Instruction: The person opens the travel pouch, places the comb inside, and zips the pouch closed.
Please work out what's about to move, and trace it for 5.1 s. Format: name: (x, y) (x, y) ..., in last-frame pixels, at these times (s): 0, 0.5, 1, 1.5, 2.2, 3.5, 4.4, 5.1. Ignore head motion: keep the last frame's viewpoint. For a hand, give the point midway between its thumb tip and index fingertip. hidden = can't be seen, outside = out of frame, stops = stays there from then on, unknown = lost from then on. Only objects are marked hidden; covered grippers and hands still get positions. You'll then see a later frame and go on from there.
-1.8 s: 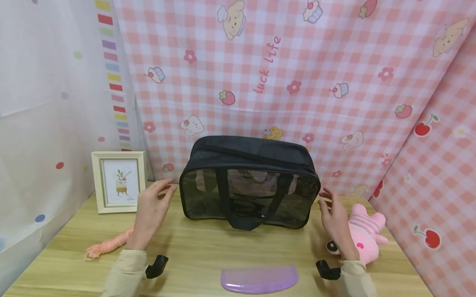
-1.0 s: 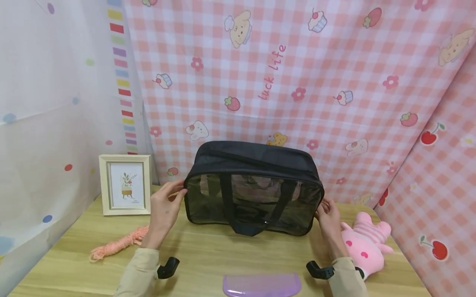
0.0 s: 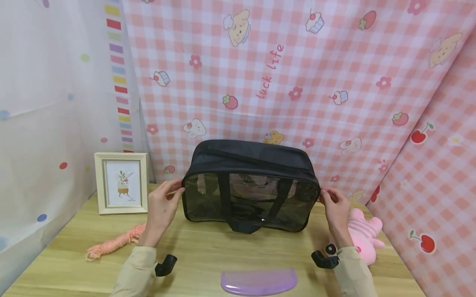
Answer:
right hand: (317, 187) (322, 178) (320, 174) (311, 164) (304, 158) (288, 151) (273, 147) (266, 145)

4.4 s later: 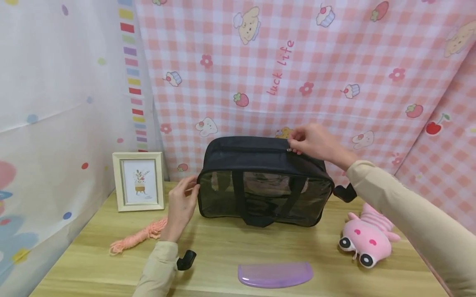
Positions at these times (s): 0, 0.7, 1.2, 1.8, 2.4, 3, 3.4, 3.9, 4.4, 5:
right hand: (285, 143) (278, 141) (264, 141) (248, 141) (239, 141) (235, 140) (230, 140) (224, 141) (227, 153) (251, 159)

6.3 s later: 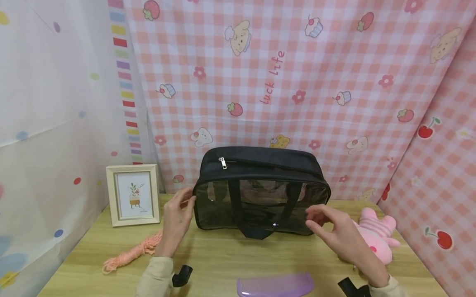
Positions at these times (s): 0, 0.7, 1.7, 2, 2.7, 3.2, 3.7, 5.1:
purple plastic comb: (275, 286) (275, 286) (276, 285) (277, 281) (275, 281) (278, 281) (278, 273) (299, 249)
right hand: (301, 215) (293, 253) (297, 278) (299, 278) (298, 264) (300, 258) (302, 253) (330, 235)

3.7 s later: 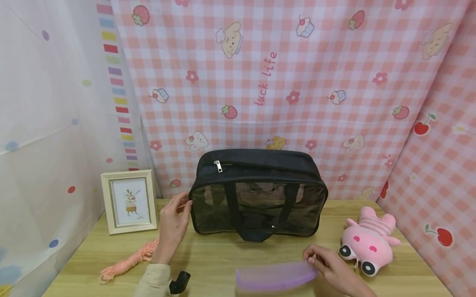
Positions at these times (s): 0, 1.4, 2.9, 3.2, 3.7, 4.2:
purple plastic comb: (277, 276) (296, 251) (308, 182) (308, 169) (309, 165) (297, 168)
right hand: (301, 255) (328, 236) (342, 175) (338, 159) (335, 152) (314, 150)

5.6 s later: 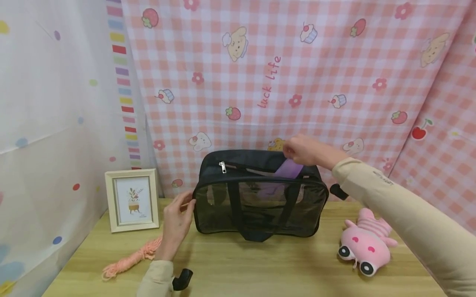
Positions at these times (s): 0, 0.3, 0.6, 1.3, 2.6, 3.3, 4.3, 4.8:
purple plastic comb: (280, 177) (279, 183) (271, 215) hidden hidden hidden hidden hidden
right hand: (285, 155) (285, 160) (285, 159) (260, 155) (219, 169) (218, 170) (225, 159) (237, 158)

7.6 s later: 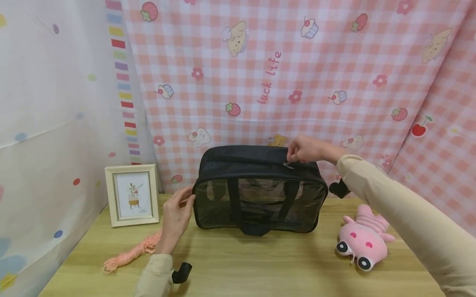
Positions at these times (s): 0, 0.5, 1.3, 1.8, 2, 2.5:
right hand: (285, 159) (294, 162) (306, 162) (314, 165) (316, 168) (316, 169)

